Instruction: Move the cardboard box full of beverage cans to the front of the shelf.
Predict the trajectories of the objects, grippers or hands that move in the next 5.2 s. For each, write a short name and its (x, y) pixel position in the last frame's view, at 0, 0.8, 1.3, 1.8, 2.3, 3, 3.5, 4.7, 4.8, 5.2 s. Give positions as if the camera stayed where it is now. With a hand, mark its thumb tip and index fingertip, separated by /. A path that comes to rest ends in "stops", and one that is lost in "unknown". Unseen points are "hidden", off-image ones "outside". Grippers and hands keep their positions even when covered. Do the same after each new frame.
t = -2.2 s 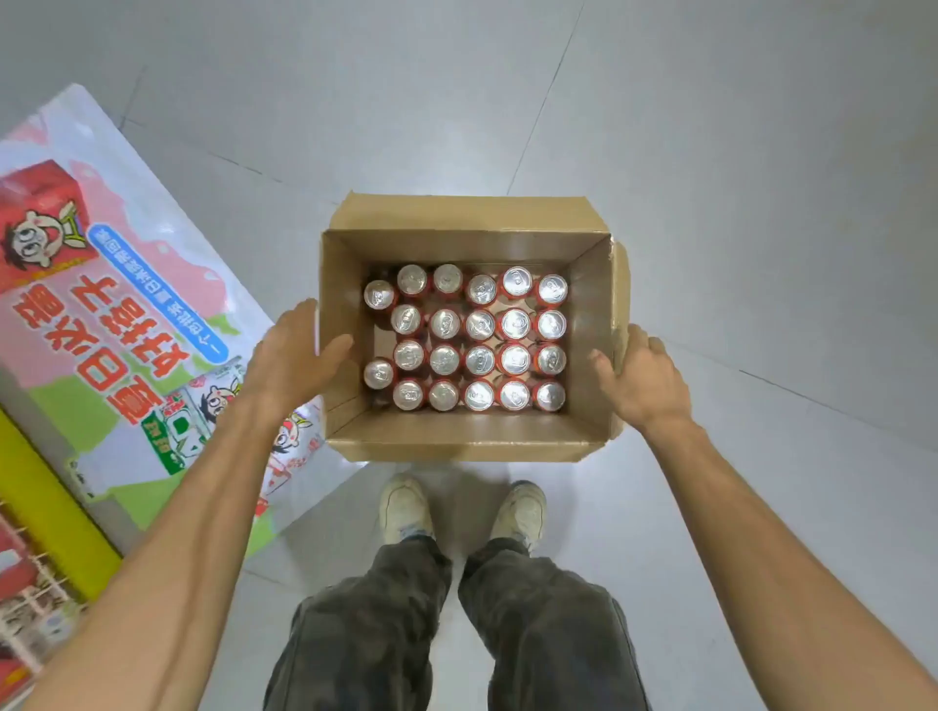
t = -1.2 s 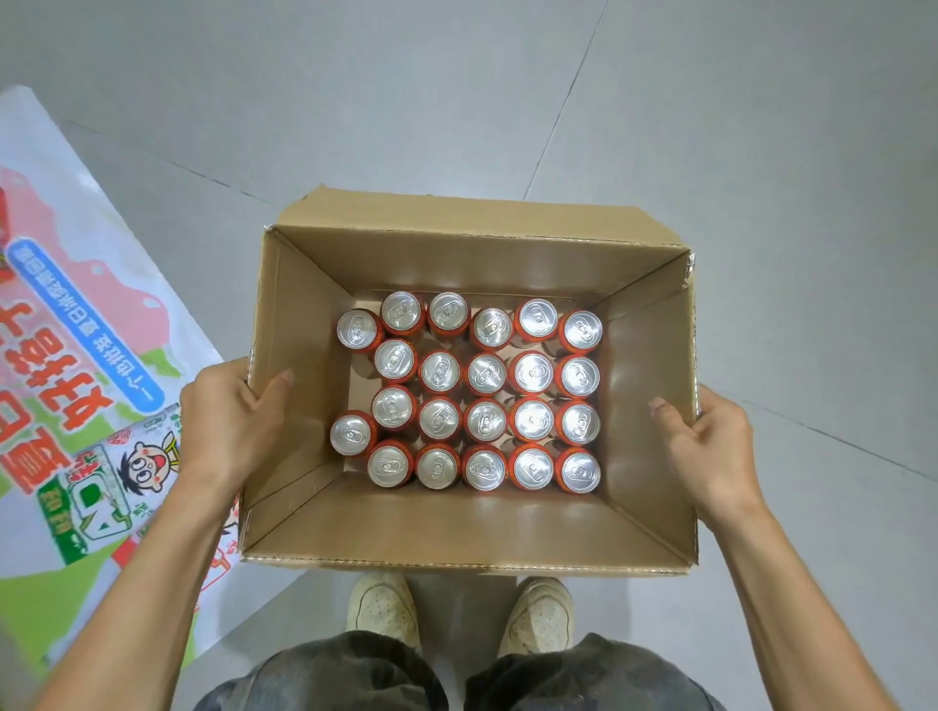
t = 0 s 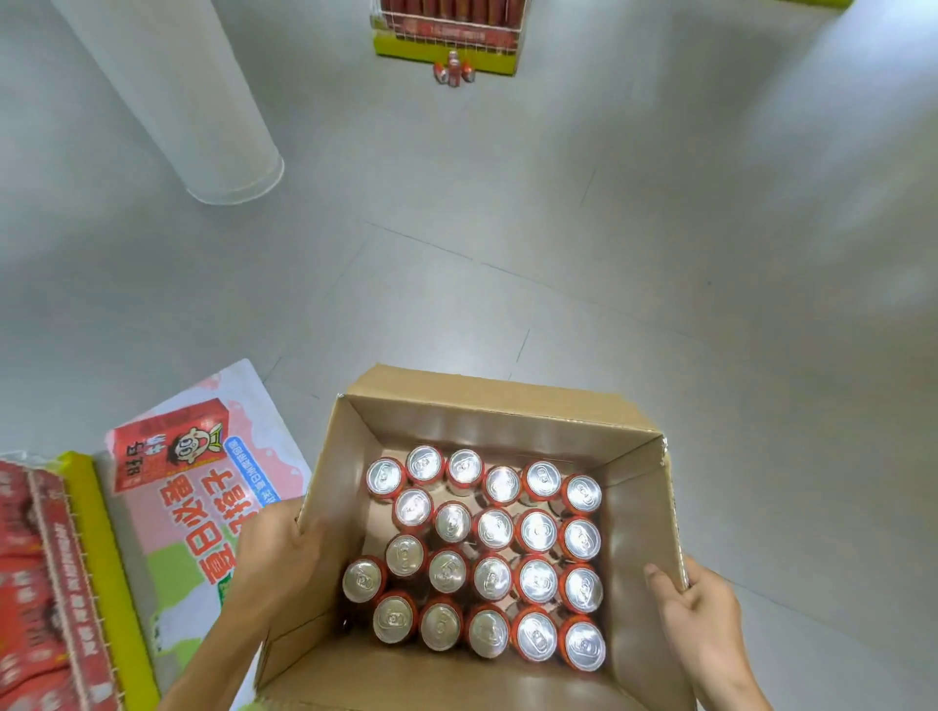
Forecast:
open cardboard box: (476, 550) (498, 538) (389, 340) (371, 156) (375, 51) outside outside outside outside outside
left hand: (331, 513)/(302, 548) (221, 475)/(170, 513) (184, 273)/(144, 274) (205, 95)/(191, 88) (239, 11)/outside outside outside outside outside outside
right hand: (650, 570)/(637, 560) (729, 489)/(753, 507) (583, 336)/(577, 345) (517, 145)/(516, 154) (497, 21)/(492, 7) outside outside outside outside outside

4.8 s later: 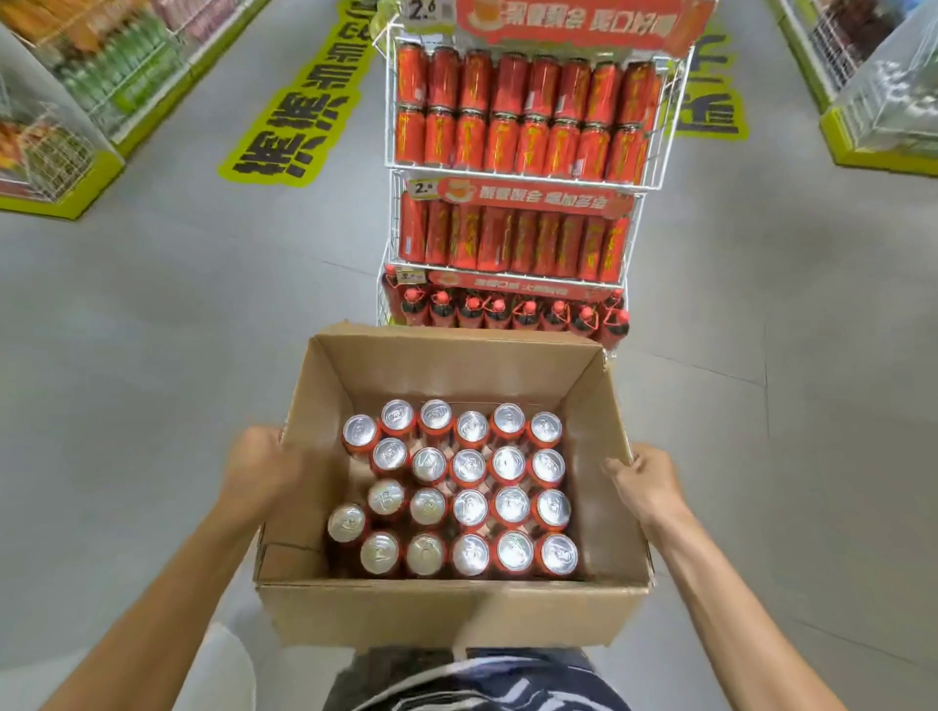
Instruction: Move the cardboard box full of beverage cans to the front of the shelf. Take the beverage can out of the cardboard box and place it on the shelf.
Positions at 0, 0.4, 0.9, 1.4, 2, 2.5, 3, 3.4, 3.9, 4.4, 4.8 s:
open cardboard box: (454, 484) (435, 392) (442, 415) (449, 433) stops
red beverage can: (397, 418) (397, 418) (397, 418) (397, 418) (397, 418) (397, 418) (397, 418) (397, 418) (427, 411) (427, 411) (430, 388)
red beverage can: (472, 430) (472, 430) (472, 430) (472, 430) (472, 430) (472, 430) (472, 430) (472, 430) (461, 416) (461, 415) (458, 387)
left hand: (305, 443)/(287, 472) (325, 370)/(312, 388) (360, 401)/(350, 411) (385, 422)/(381, 426) (390, 417)/(382, 419) (388, 423)/(383, 427) (396, 409)/(389, 419) (434, 411)/(431, 392) (433, 416)/(425, 405) (433, 419)/(427, 404) (436, 397)/(430, 379)
right hand: (605, 467)/(609, 477) (555, 404)/(550, 407) (529, 429)/(524, 431) (516, 442)/(510, 438) (515, 441)/(509, 440) (515, 437)/(508, 438) (508, 427)/(506, 424) (464, 407)/(470, 391) (454, 422)/(466, 414) (454, 419)/(467, 415) (453, 388)/(463, 385)

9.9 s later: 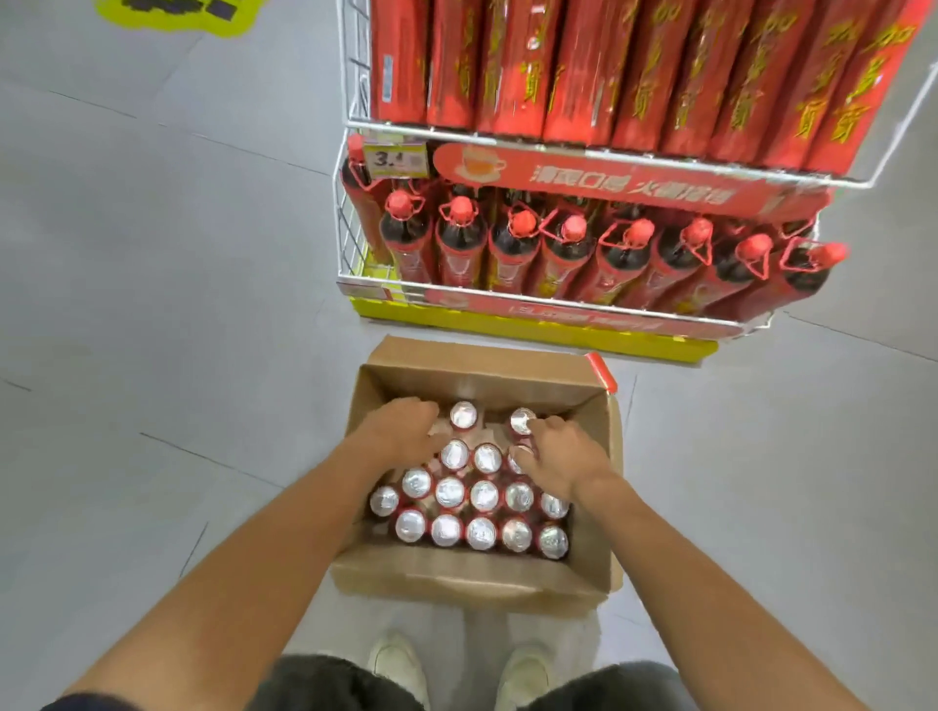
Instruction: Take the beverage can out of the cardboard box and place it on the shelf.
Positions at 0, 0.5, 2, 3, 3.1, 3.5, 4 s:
left hand: (448, 434)/(428, 434) (482, 425)/(460, 415) unknown
right hand: (513, 445)/(531, 439) (506, 427)/(534, 421) unknown

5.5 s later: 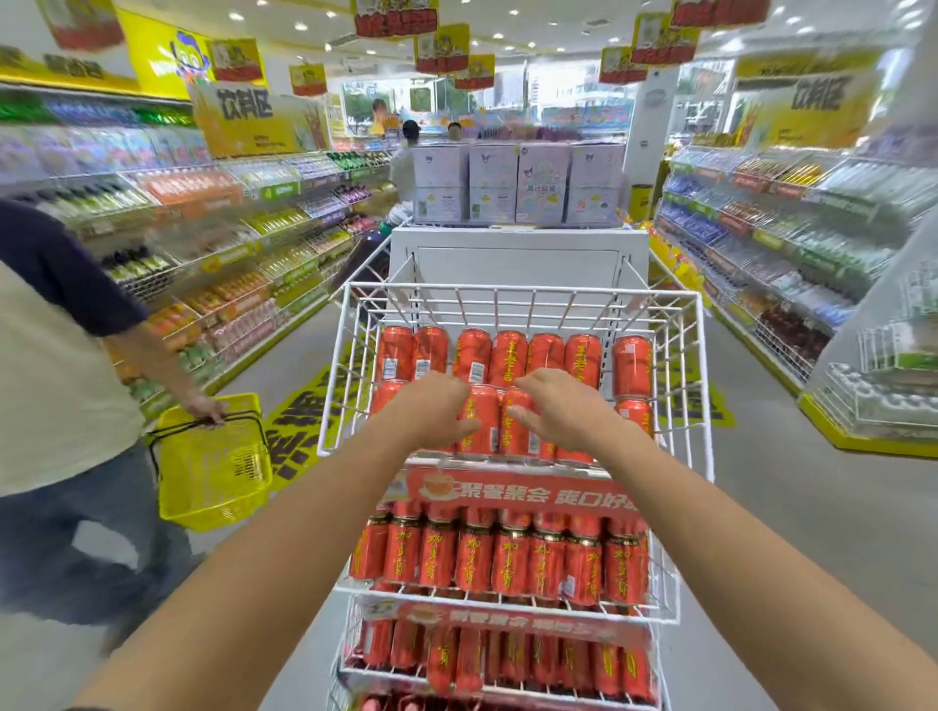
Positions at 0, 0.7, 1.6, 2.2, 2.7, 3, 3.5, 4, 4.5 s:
left hand: (478, 420)/(454, 406) (494, 658)/(470, 628) outside outside outside outside outside outside outside
right hand: (507, 408)/(519, 386) (560, 647)/(594, 607) outside outside outside outside outside outside outside

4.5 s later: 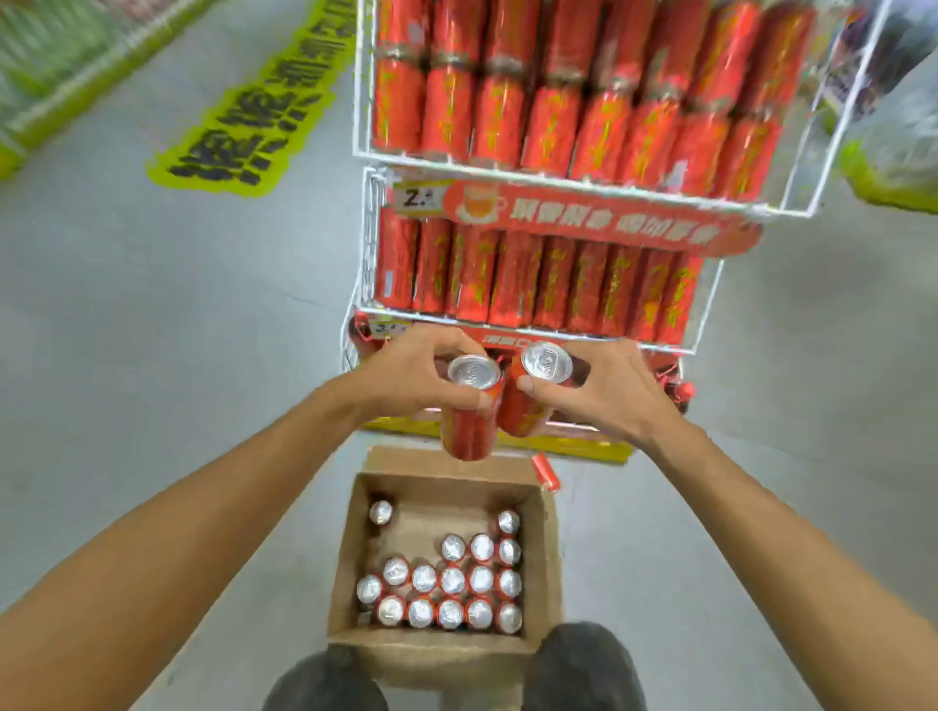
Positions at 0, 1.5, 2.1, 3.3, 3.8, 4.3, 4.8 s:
red beverage can: (471, 406) outside outside outside outside hidden hidden
red beverage can: (533, 388) outside outside outside outside hidden hidden
left hand: (484, 407)/(481, 374) outside outside outside (578, 121)/(519, 129) (414, 529)/(399, 525) (406, 516)/(398, 510)
right hand: (521, 379)/(583, 394) outside outside outside (655, 118)/(663, 104) (484, 548)/(494, 532) (455, 539)/(462, 523)

